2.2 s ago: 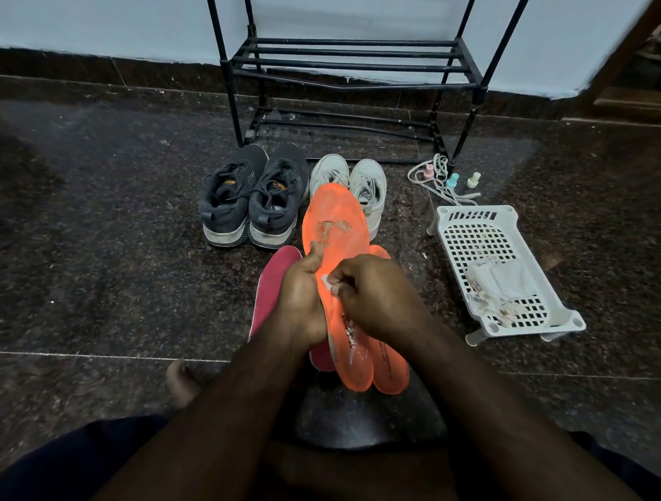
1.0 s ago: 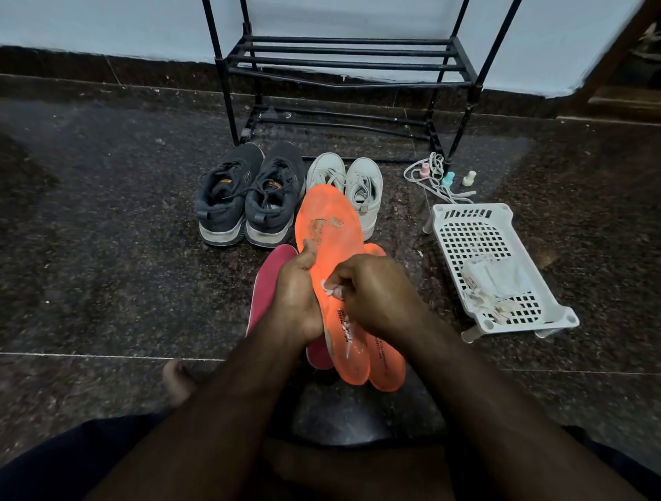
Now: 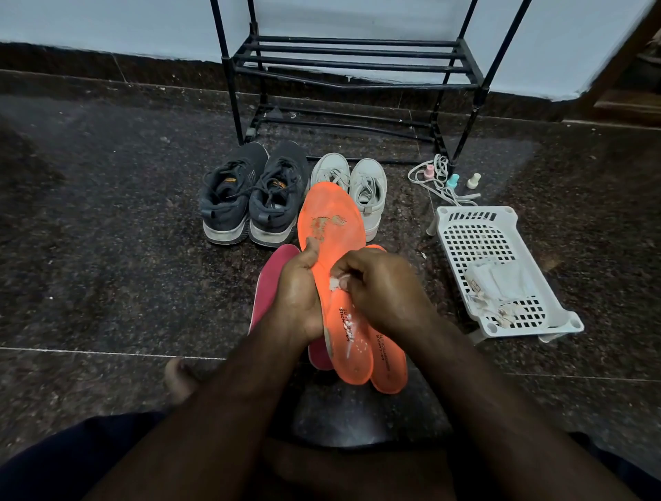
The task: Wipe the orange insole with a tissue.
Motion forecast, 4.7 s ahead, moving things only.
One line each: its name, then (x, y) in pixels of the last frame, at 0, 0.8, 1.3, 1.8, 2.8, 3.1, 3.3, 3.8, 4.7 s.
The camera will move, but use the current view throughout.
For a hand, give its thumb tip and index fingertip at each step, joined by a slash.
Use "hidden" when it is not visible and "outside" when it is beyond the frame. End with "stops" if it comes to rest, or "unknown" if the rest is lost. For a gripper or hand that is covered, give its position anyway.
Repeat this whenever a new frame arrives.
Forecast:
orange insole: (338, 279) (337, 280) (339, 283) (340, 289) (345, 270) (345, 252) (341, 256) (337, 252) (332, 253)
crumpled white tissue: (338, 282) (341, 276) (340, 280) (350, 274) (365, 248) (359, 257) (348, 277) (339, 285) (337, 281)
left hand: (317, 237)/(366, 248) (320, 237)/(367, 249) (323, 242)/(366, 251) (323, 245)/(359, 250) (335, 234)/(376, 244) (336, 238)/(381, 249) (330, 237)/(375, 251) (323, 234)/(375, 251) (317, 238)/(369, 254)
right hand: (347, 281)/(332, 273) (350, 275)/(338, 266) (353, 276)/(338, 270) (361, 268)/(346, 262) (371, 245)/(364, 238) (365, 252)/(355, 246) (354, 272)/(343, 266) (345, 282)/(336, 280) (347, 277)/(333, 274)

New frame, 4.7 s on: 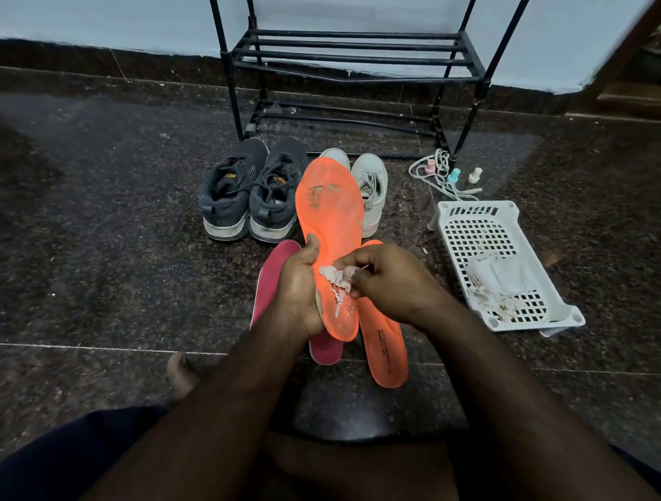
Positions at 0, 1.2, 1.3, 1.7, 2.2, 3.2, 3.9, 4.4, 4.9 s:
orange insole: (333, 248) (327, 245) (327, 244) (325, 244) (321, 242) stops
crumpled white tissue: (338, 276) (338, 277) (339, 278) (337, 282) (337, 283) (329, 294) (331, 287) (337, 282) (331, 280)
left hand: (317, 233)/(369, 249) (311, 232)/(365, 247) (311, 231)/(364, 247) (308, 230)/(362, 246) (303, 228)/(356, 242) (299, 230)/(358, 245) (302, 229)/(359, 243) stops
right hand: (347, 272)/(334, 269) (351, 276)/(334, 268) (346, 278)/(334, 268) (353, 282)/(335, 277) (354, 285)/(335, 280) (345, 297)/(330, 295) (347, 291)/(332, 286) (352, 285)/(337, 281) (342, 282)/(329, 276)

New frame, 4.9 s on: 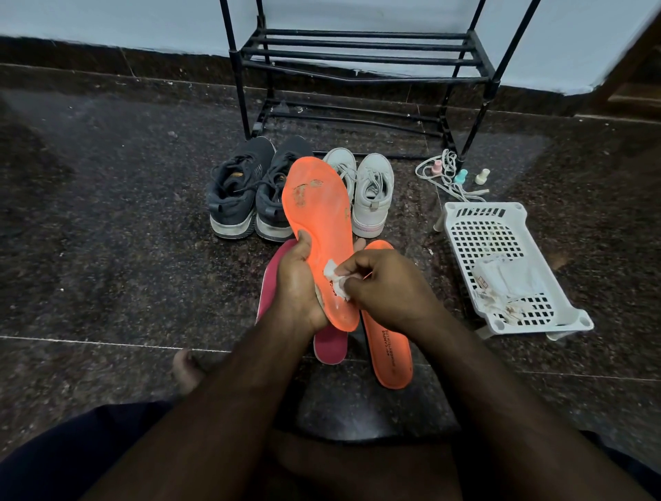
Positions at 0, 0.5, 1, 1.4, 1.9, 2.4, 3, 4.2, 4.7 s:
crumpled white tissue: (337, 279) (341, 282) (338, 283) (339, 285) (341, 278) (340, 282) (337, 298) (355, 266) (341, 290)
left hand: (310, 228)/(363, 242) (313, 230)/(363, 249) (311, 230)/(360, 245) (305, 228)/(356, 241) (316, 224)/(356, 236) (317, 227)/(358, 240) (316, 233)/(360, 243) (318, 236)/(360, 243) (318, 239)/(359, 251)
right hand: (348, 282)/(335, 276) (346, 285)/(331, 267) (342, 283)/(328, 266) (348, 288)/(332, 277) (347, 281)/(333, 268) (345, 277)/(335, 269) (342, 293)/(329, 291) (351, 268)/(345, 250) (343, 287)/(331, 282)

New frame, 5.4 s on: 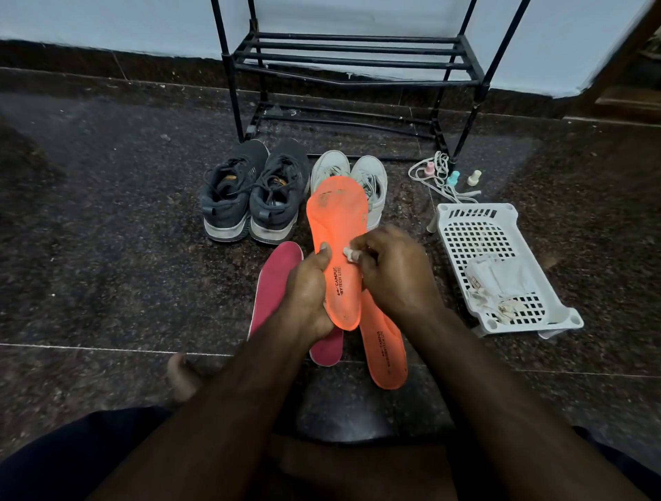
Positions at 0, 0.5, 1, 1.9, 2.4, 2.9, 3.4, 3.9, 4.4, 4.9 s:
orange insole: (340, 250) (344, 250) (340, 246) (339, 245) (325, 240) (323, 245) (336, 245) (351, 255) (351, 255) (351, 263)
crumpled white tissue: (352, 254) (353, 262) (340, 279) (341, 278) (332, 293) (329, 301) (357, 267) (341, 255) (335, 266) (331, 287)
left hand: (325, 247)/(352, 252) (329, 248)/(355, 255) (325, 248)/(356, 258) (323, 244)/(359, 251) (313, 239)/(355, 250) (311, 236)/(356, 247) (326, 235)/(366, 242) (333, 235)/(375, 245) (330, 238)/(371, 252) (328, 244)/(365, 264)
right hand: (358, 255)/(353, 247) (358, 258)/(352, 253) (342, 275)/(334, 272) (341, 276)/(335, 266) (337, 288)/(329, 290) (336, 300)/(324, 297) (358, 264)/(350, 255) (350, 256)/(342, 248) (346, 266)/(336, 259) (335, 285)/(328, 279)

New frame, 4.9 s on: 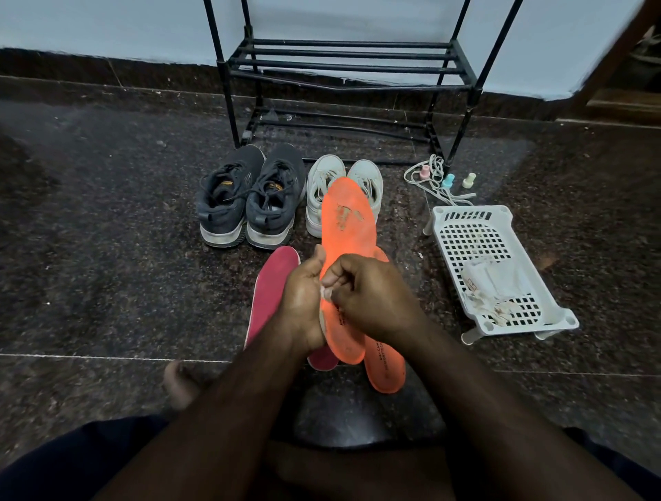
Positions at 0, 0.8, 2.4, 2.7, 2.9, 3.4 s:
orange insole: (347, 268) (344, 277) hidden (338, 289) stops
crumpled white tissue: (327, 292) (361, 253) (359, 247) (351, 270) (349, 258) (357, 251)
left hand: (324, 249)/(361, 268) (333, 243)/(368, 248) unknown
right hand: (331, 289)/(324, 284) (373, 251)/(360, 237) (374, 251)/(363, 239) (358, 268)/(347, 263) (362, 260)/(353, 256) (368, 253)/(360, 247)

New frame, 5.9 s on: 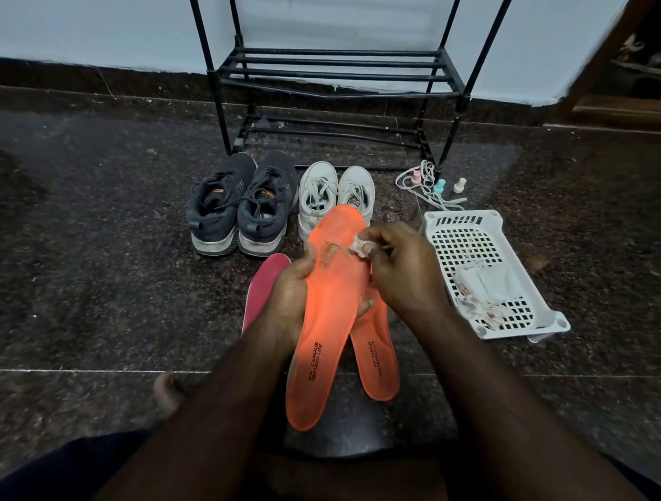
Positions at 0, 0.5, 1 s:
crumpled white tissue: (362, 247) (369, 240) (376, 234)
right hand: (370, 246)/(360, 236) (378, 249)/(366, 239) (385, 235)/(369, 221)

